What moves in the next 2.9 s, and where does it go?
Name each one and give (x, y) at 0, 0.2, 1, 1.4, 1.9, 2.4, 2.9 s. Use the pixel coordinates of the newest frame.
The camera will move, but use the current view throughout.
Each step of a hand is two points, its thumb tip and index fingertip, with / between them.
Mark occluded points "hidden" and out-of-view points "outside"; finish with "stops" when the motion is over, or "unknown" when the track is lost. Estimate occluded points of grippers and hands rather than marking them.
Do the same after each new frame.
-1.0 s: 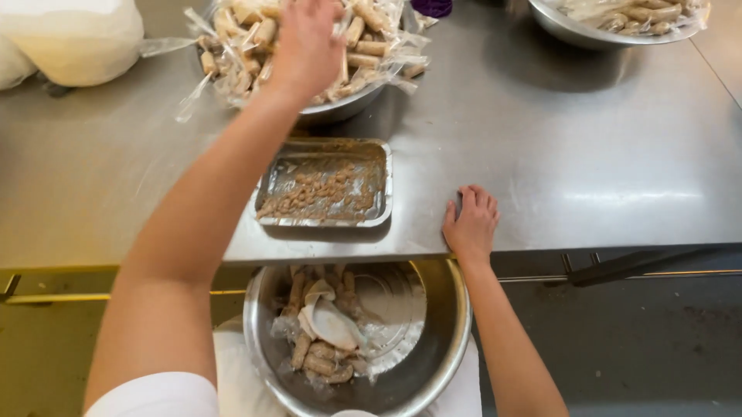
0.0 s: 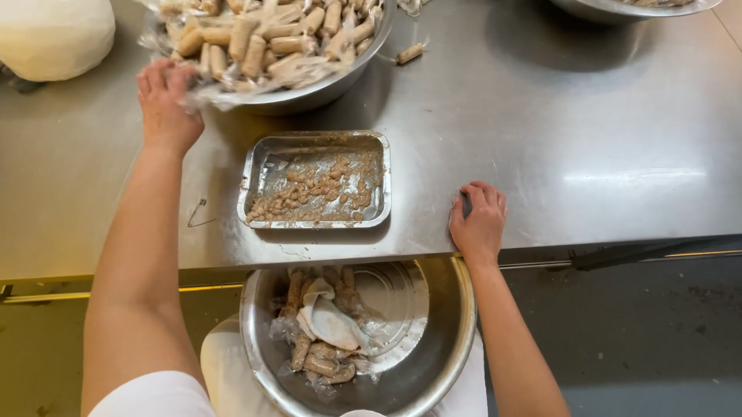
white cloth: (330, 320) (330, 320) (330, 320) (330, 320) (337, 342) (333, 353) (325, 366)
small plastic-wrapped sausage: hidden hidden hidden hidden hidden (341, 340) (340, 383)
left hand: (189, 109)/(197, 74) (242, 96)/(243, 53) unknown
right hand: (460, 200)/(463, 192) (458, 201)/(462, 193) (463, 200)/(464, 195) (395, 301)/(390, 290) (375, 361)/(369, 355) (352, 352)/(337, 322) (337, 353)/(338, 368)

